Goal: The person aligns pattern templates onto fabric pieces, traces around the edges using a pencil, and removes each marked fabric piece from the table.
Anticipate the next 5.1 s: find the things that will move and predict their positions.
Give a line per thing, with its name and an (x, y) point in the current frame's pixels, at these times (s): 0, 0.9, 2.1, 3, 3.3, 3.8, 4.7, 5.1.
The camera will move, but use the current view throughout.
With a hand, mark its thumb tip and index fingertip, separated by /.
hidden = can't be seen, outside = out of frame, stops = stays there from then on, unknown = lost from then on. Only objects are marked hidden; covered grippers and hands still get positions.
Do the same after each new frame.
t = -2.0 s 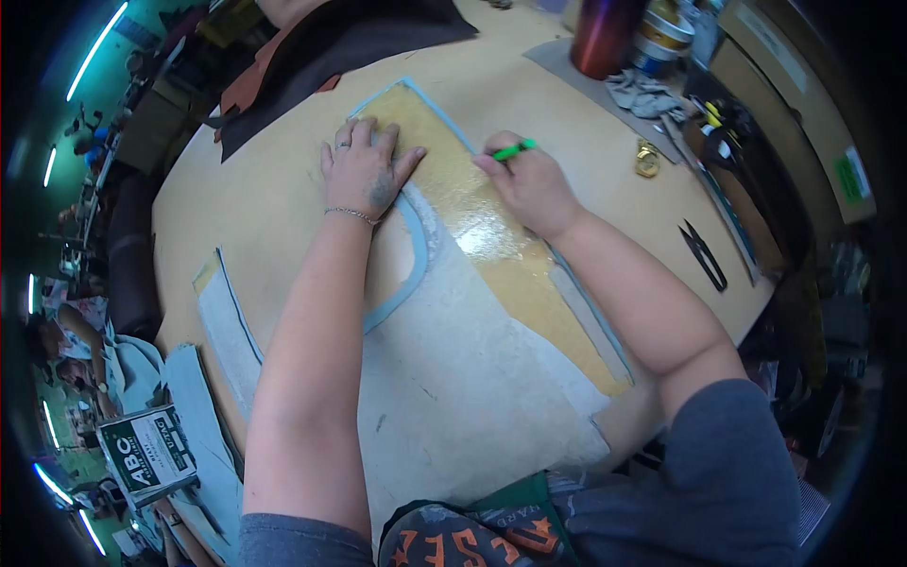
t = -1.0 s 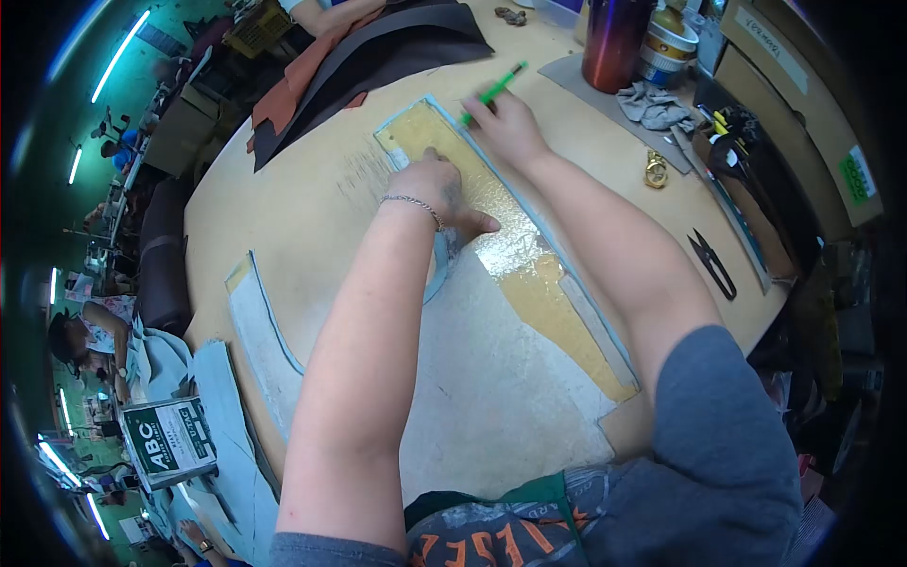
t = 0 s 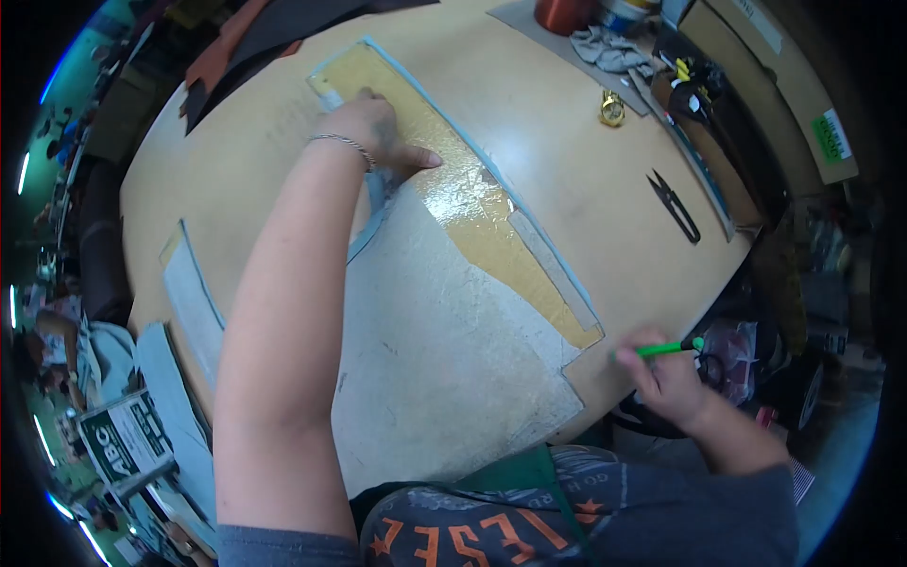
green pencil: (659, 349) (574, 224) (616, 215) (600, 269) (615, 195) (619, 206) (610, 214) (626, 229)
U-shaped cardboard pattern template: (397, 326) (366, 388) (431, 323) (404, 341) (415, 301) (430, 271) stops
light blue U-shaped fabric piece: (371, 224) (371, 224) (268, 371) outside outside stops
light blue U-shaped fabric piece: (177, 411) (177, 411) (177, 411) (177, 411) (177, 411) (177, 411) (247, 544) (362, 406)
left hand: (433, 167)/(375, 116) (247, 467)/(245, 462) (278, 468)/(272, 452) outside outside (249, 515)/(226, 512) (203, 526)/(205, 524) unknown
right hand: (616, 356)/(624, 349) (544, 275)/(560, 250) (603, 237)/(624, 221) (568, 278)/(576, 231) (602, 212)/(631, 199) (607, 226)/(631, 210) stops

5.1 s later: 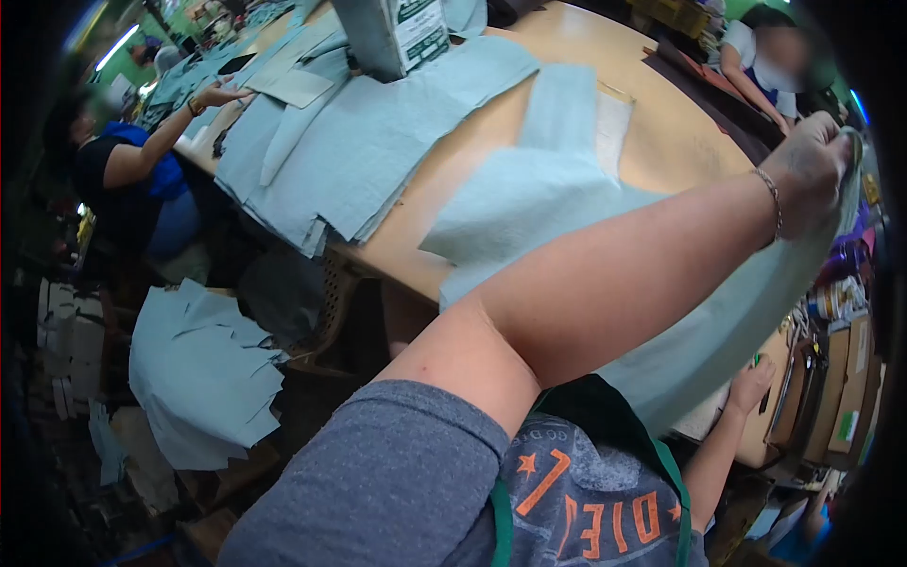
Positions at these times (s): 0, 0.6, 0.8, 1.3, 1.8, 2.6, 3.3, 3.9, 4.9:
green pencil: (755, 361) (711, 383) (676, 420) (745, 441) (861, 204) (734, 376) (720, 380) (725, 379) (738, 398)
U-shaped cardboard pattern template: (614, 135) (614, 135) (614, 135) (614, 135) (614, 135) (614, 135) (614, 135) (614, 135) (701, 407)
light blue U-shaped fabric piece: (609, 255) (617, 311) (641, 315) (629, 313) (698, 83) (639, 279) (635, 279) (631, 272) (616, 281)
left hand: (848, 159)/(848, 177) (514, 247)/(479, 215) (518, 275)/(478, 269) (515, 252)/(520, 235) outside (503, 207)/(494, 185) (575, 116)/(558, 105) (514, 177)/(480, 158) (500, 282)/(489, 252)
right hand: (751, 353)/(759, 358) (701, 388)/(720, 391) (667, 423)/(684, 438) (713, 443)/(719, 420) (851, 174)/(847, 170) (712, 381)/(720, 368) (703, 396)/(725, 385) (711, 391)/(721, 395) (717, 405)/(732, 390)

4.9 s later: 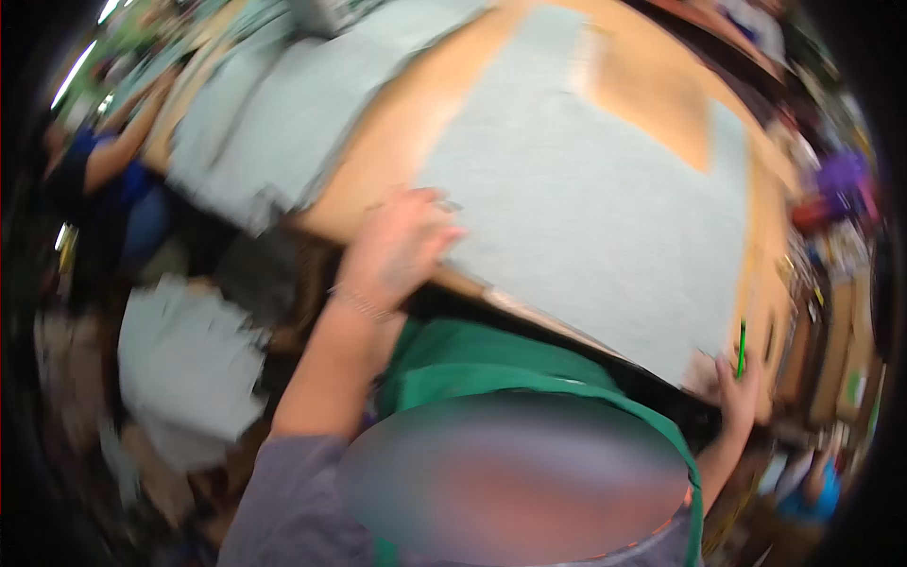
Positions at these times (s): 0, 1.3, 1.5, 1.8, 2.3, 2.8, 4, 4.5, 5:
green pencil: (741, 352) hidden (856, 400) (846, 402) hidden (803, 332) (731, 249) stops
U-shaped cardboard pattern template: (701, 371) (817, 268) (820, 255) (835, 263) (827, 234) (661, 194) (613, 198) (613, 196) (594, 182)
light blue U-shaped fabric piece: (588, 220) (579, 197) (585, 187) (576, 217) (593, 193) (625, 106) stops
left hand: (451, 233)/(435, 200) (499, 141)/(468, 90) (593, 203)/(600, 147) (601, 319)/(622, 255) (634, 276)/(648, 223) (478, 70)/(484, 74) (484, 138)/(454, 86) (481, 144)/(459, 96) (471, 139)/(454, 100)
right hand: (719, 359)/(734, 341) (861, 367)/(865, 361) (853, 359)/(859, 359) (849, 360)/(854, 362) (861, 370)/(856, 368) (784, 311)/(785, 298) (719, 260)/(739, 245) stops

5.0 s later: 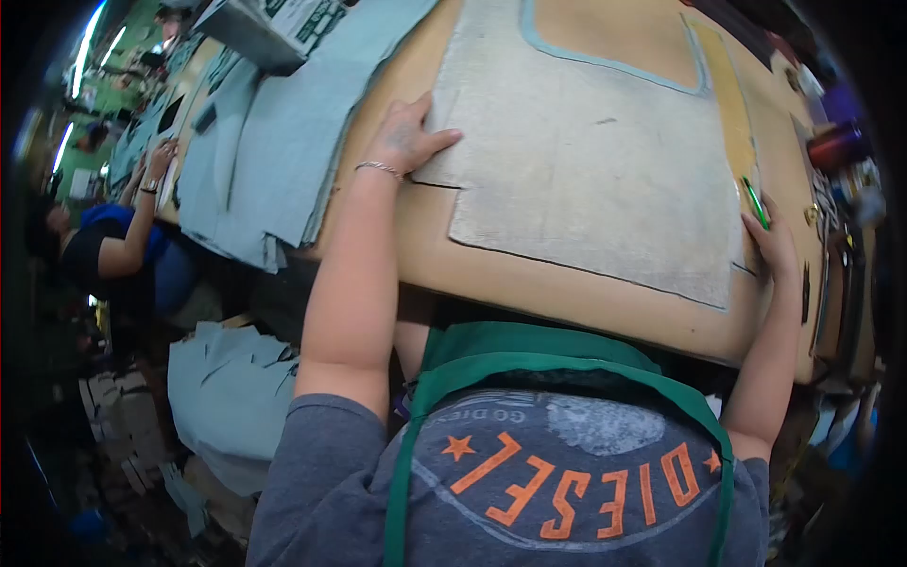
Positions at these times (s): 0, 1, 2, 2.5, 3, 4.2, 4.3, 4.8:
U-shaped cardboard pattern template: (595, 156) (595, 155) (597, 152) (593, 157) (594, 161) (617, 175) (616, 173) (592, 163)
left hand: (457, 138)/(433, 100) (457, 140)/(431, 111) (449, 134)/(432, 102) (447, 152)/(436, 112) (442, 162)/(427, 116) (443, 168)/(430, 119) stops

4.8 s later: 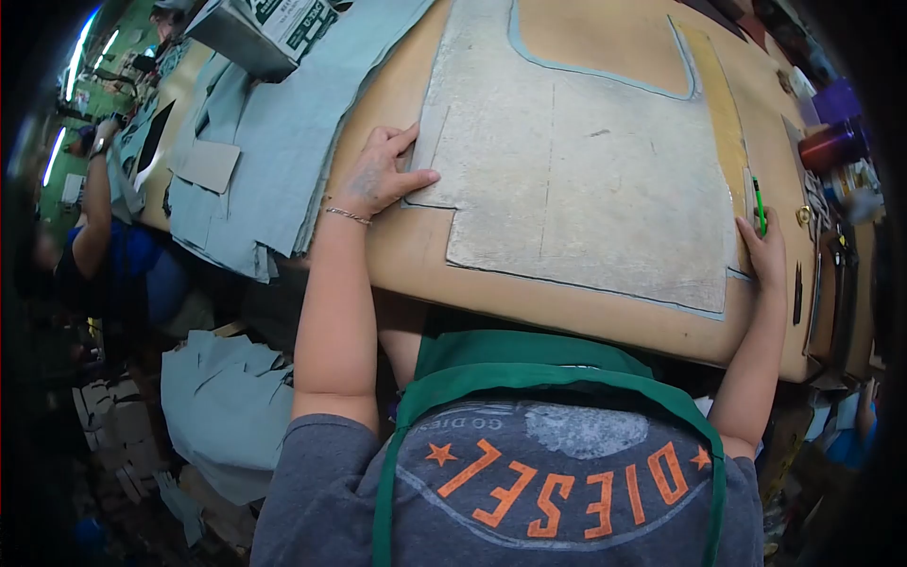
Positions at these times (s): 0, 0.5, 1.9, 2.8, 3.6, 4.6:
green pencil: (760, 207) (760, 206) (753, 210) (761, 214) (758, 214) (688, 294)
U-shaped cardboard pattern template: (584, 170) (586, 169) (603, 177) (607, 179) (600, 177) (584, 167)
left hand: (437, 182)/(418, 130) (436, 181)/(418, 127) (427, 180)/(420, 127) (507, 233)/(510, 185) (496, 219)/(501, 175) (590, 244)/(604, 204)
right hand: (740, 219)/(753, 210) (742, 218)/(754, 213) (737, 230)/(753, 213) (734, 236)/(753, 237) (730, 238)/(749, 238) (663, 284)/(658, 287)

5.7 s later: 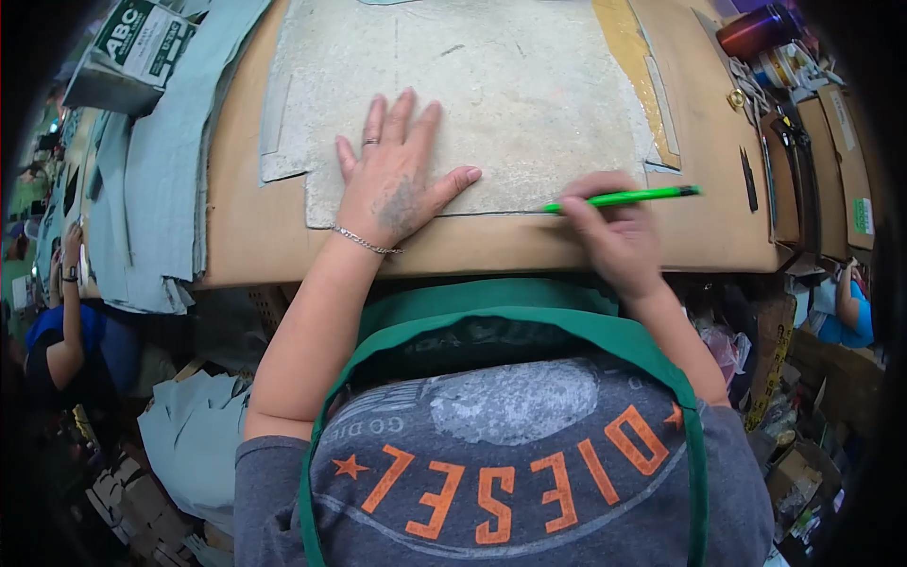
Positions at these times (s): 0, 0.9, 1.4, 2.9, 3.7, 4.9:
green pencil: (624, 198) (465, 192) (546, 192) hidden (473, 166) (732, 155)
left hand: (469, 179)/(428, 106) (396, 157)/(356, 103) unknown
right hand: (566, 205)/(573, 199) (406, 222)/(419, 209) (487, 207)/(496, 203) unknown

